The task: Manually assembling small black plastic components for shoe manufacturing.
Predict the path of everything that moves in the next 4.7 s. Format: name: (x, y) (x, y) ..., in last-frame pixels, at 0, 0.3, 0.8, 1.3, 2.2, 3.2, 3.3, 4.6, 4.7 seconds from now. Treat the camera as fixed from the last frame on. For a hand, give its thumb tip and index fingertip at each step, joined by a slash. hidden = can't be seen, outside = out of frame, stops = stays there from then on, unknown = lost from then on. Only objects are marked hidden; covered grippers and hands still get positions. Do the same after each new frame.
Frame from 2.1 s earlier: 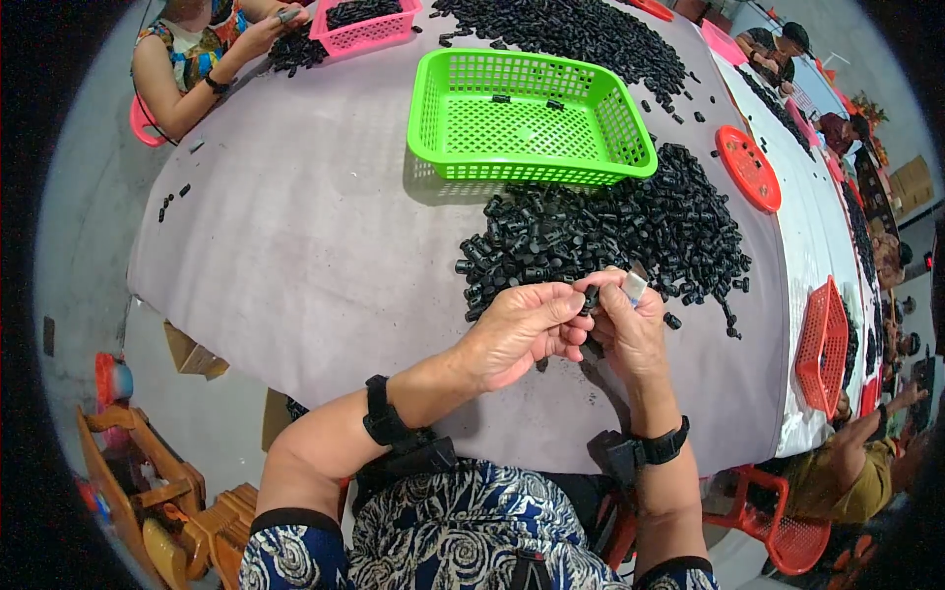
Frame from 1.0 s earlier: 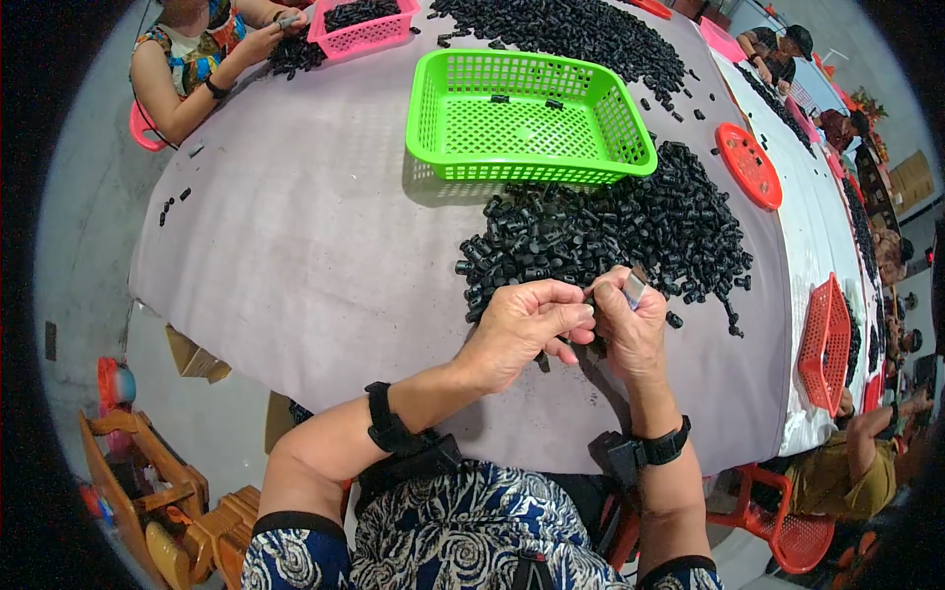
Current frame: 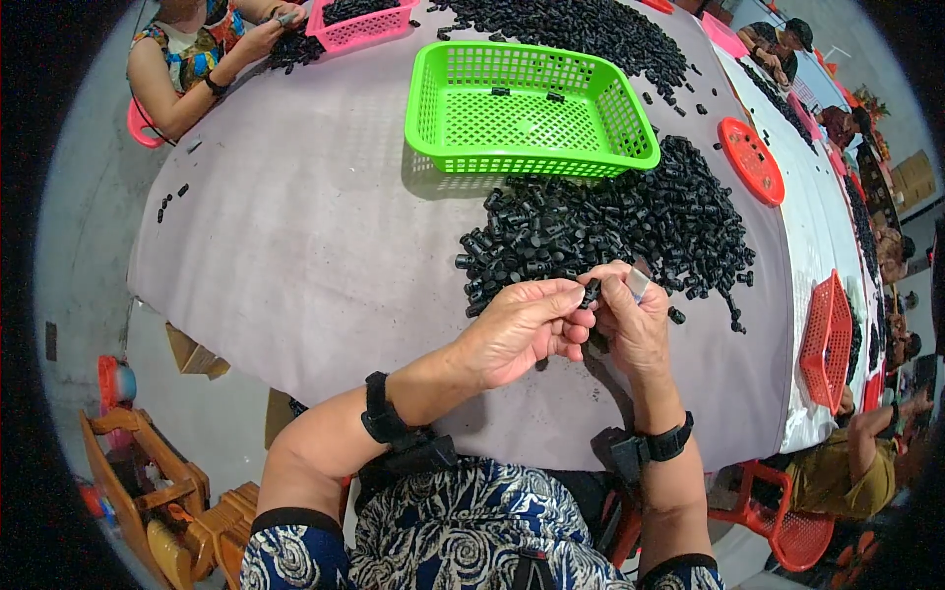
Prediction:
small utility knife: (636, 285) (635, 287) (634, 289) (633, 293) (640, 279) (592, 289) (593, 290) (622, 273) (607, 281)
left hand: (574, 287)/(588, 297) (573, 285)/(589, 293) (574, 286)/(592, 296) (574, 288)/(590, 298) (575, 282)/(588, 295) (565, 272)/(578, 278) stops
right hand: (603, 278)/(590, 278) (595, 288)/(588, 280) (599, 286)/(589, 287) (591, 294)/(587, 285) (614, 280)/(601, 272) (593, 295)/(595, 291) (595, 294)/(596, 289) (619, 278)/(615, 278) (609, 284)/(607, 283)

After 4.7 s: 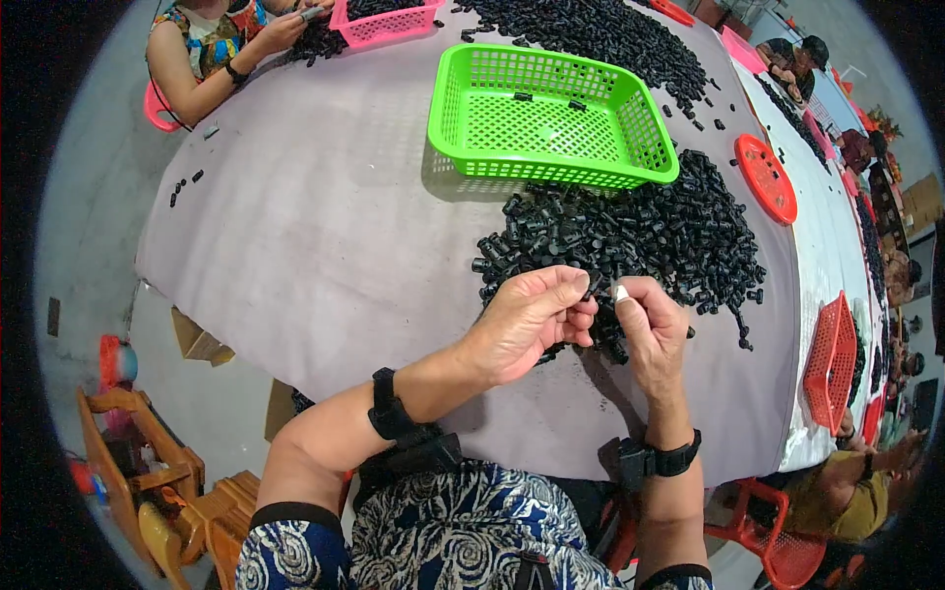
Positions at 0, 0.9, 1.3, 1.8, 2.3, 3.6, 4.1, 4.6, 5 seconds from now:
small utility knife: (620, 292) (647, 285) (641, 301) (709, 114) (557, 368) (636, 282) stops
small black plastic piece: (592, 289) (595, 289) (605, 296) (650, 90) (559, 103) stops
left hand: (578, 275)/(591, 285) (581, 280)/(592, 288) (589, 288)/(602, 301) (537, 232)/(556, 259) (528, 228)/(551, 253) (583, 284)/(590, 276) stops
right hand: (622, 295)/(620, 294) (631, 294)/(630, 283) (607, 295)/(604, 291) (665, 124)/(663, 126) (558, 377)/(554, 355) (598, 286)/(592, 276) (610, 276)/(595, 275) (610, 275)/(599, 282) (612, 273)/(601, 281)

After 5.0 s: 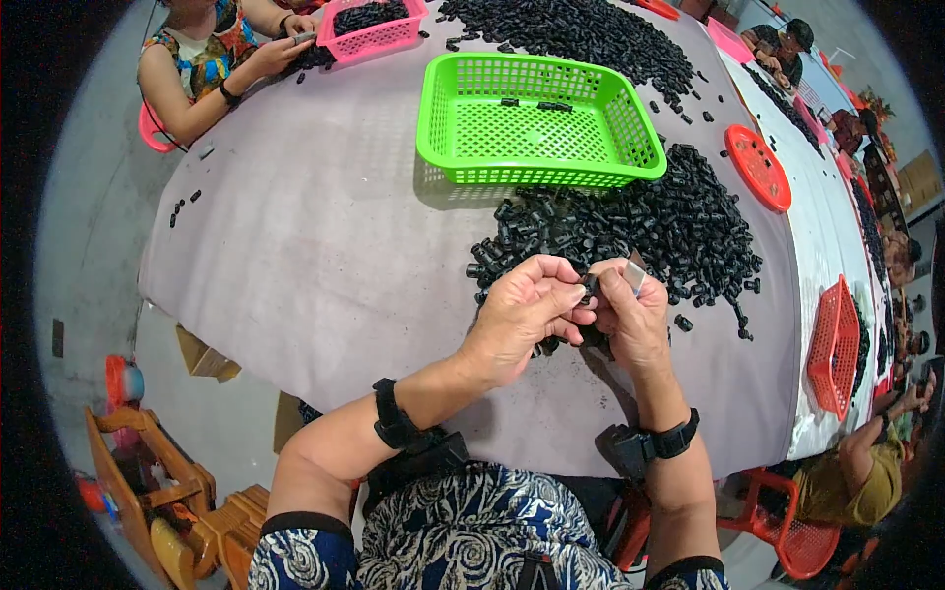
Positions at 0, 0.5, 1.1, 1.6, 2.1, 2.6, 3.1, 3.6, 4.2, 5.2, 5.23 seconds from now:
small utility knife: (633, 274) (632, 277) (633, 279) (635, 279) (636, 274) (586, 287) (586, 288) (587, 285) (634, 263) (593, 287) (593, 288)
small black plastic piece: (588, 288) (588, 289) (589, 291) (589, 296) (588, 290) (571, 276) stops
left hand: (575, 286)/(575, 276) (573, 285)/(577, 276) (574, 284)/(584, 278) (576, 287)/(585, 286) (574, 283)/(582, 281) (557, 269)/(570, 266) stops
right hand: (604, 272)/(593, 281) (595, 283)/(586, 272) (598, 281)/(587, 278) (598, 281)/(590, 282) (603, 276)/(590, 274) (589, 291)/(588, 285) (588, 295)/(590, 286) (588, 291)/(591, 285) (632, 267)/(627, 265) (591, 293)/(594, 289) (591, 293)/(595, 289)

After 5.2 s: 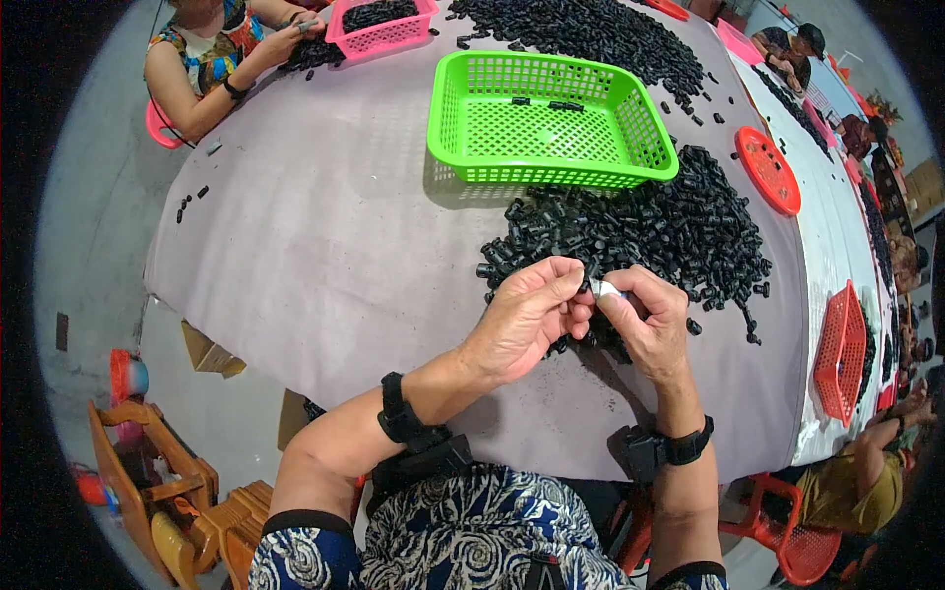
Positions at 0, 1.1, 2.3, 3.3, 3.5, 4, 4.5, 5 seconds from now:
small utility knife: (604, 289) (603, 288) (644, 282) (629, 346) (633, 338) (628, 268) (629, 276) (643, 275)
small black plastic piece: (586, 280) (588, 279) (601, 283) (558, 111) stops
small black plastic piece: hidden hidden hidden hidden hidden (581, 266) (594, 274) (598, 289)
left hand: (572, 269)/(584, 272) (573, 270)/(582, 274) (583, 277)/(595, 285) (576, 272)/(585, 287) (581, 277)/(591, 287) (580, 280)/(591, 263) (581, 279)/(596, 281) (585, 283)/(597, 302)
right hand: (602, 295)/(605, 290) (601, 295)/(606, 290) (611, 281)/(613, 282) (630, 360)/(636, 346) (630, 354)/(634, 342) (594, 269)/(597, 270) (595, 288)/(592, 265) (611, 276)/(597, 278)

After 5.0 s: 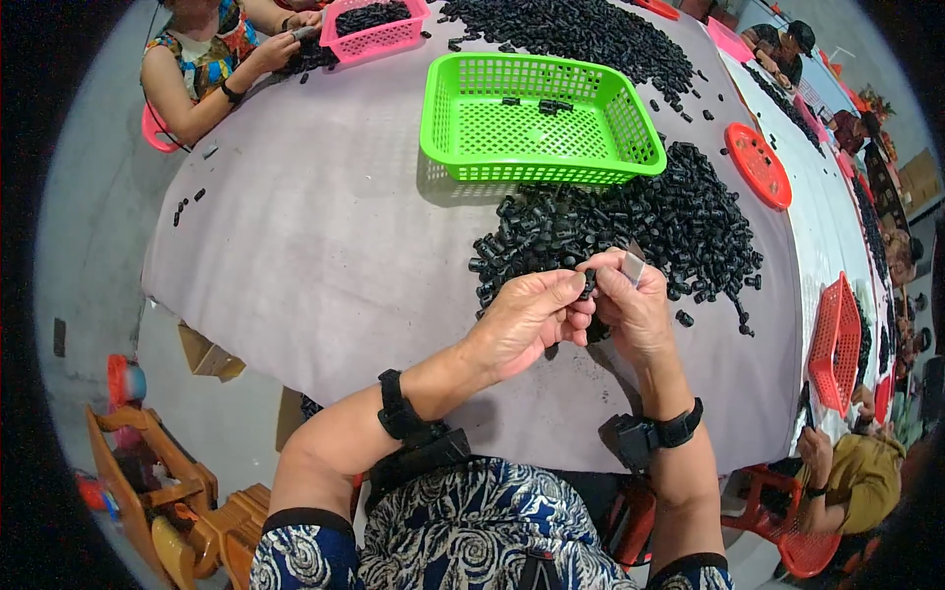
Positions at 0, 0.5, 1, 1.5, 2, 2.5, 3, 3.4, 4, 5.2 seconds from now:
small utility knife: (632, 267) (629, 271) (631, 265) (622, 270) (632, 267) (631, 269) (632, 269) (611, 268) (588, 278) (591, 281)
small black plastic piece: (588, 282) (588, 281) (591, 277) (588, 271) (587, 279) (590, 278) (590, 281) (578, 261) (571, 266) (573, 270)
left hand: (575, 276)/(588, 294) (572, 272)/(588, 286) (577, 279)/(587, 276) (571, 276)/(587, 277) (572, 276)/(587, 283) (576, 276)/(590, 284) (574, 279)/(588, 285) (560, 261)/(576, 263) stops
right hand: (600, 269)/(587, 271) (596, 274)/(584, 270) (603, 264)/(596, 273) (589, 275)/(586, 267) (597, 274)/(589, 267) (594, 274)/(588, 268) (599, 272)/(588, 268) (611, 272)/(595, 267) (587, 283)/(585, 274) (590, 287)/(592, 278)

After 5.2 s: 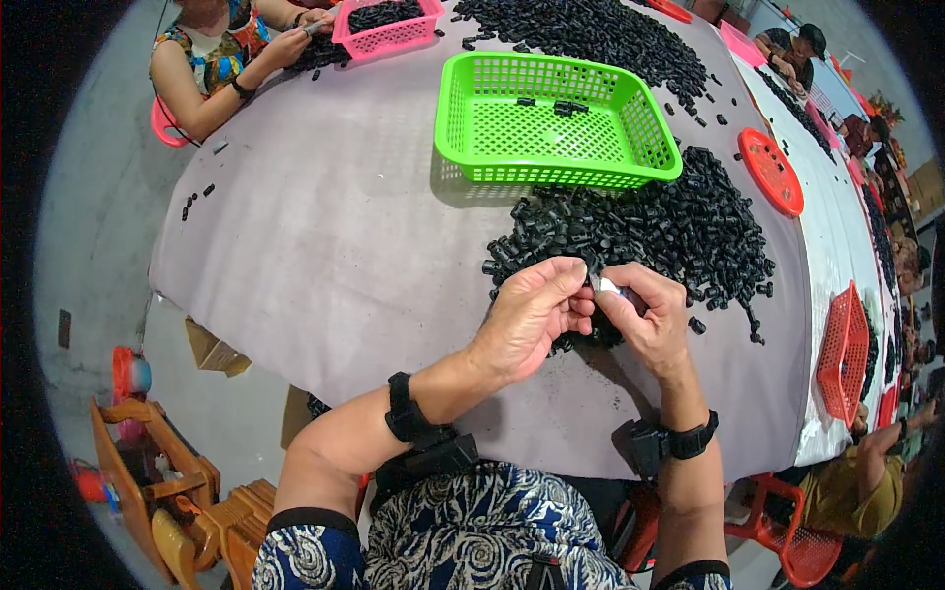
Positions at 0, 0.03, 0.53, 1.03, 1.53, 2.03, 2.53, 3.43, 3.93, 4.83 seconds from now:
small utility knife: (607, 286) (607, 286) (641, 256) (608, 285) (618, 275) (608, 287) (650, 262) (685, 98) (639, 78) (541, 218)
small black plastic piece: (589, 274) (590, 275) (591, 274) (589, 274) (597, 277) (592, 277) (596, 281) (667, 90) hidden hidden
left hand: (576, 266)/(589, 272) (576, 266)/(588, 272) (579, 270)/(593, 273) (574, 265)/(587, 272) (582, 274)/(595, 280) (577, 270)/(590, 274) (583, 277)/(595, 279) (592, 279)/(608, 283) (632, 379)/(646, 324) (632, 441)/(659, 395)
right hand: (605, 292)/(607, 283) (605, 291)/(607, 283) (635, 266)/(634, 264) (607, 290)/(607, 282) (614, 285)/(615, 279) (606, 293)/(607, 285) (641, 271)/(638, 269) (639, 104)/(654, 104) (610, 80)/(608, 93) (563, 212)/(569, 211)

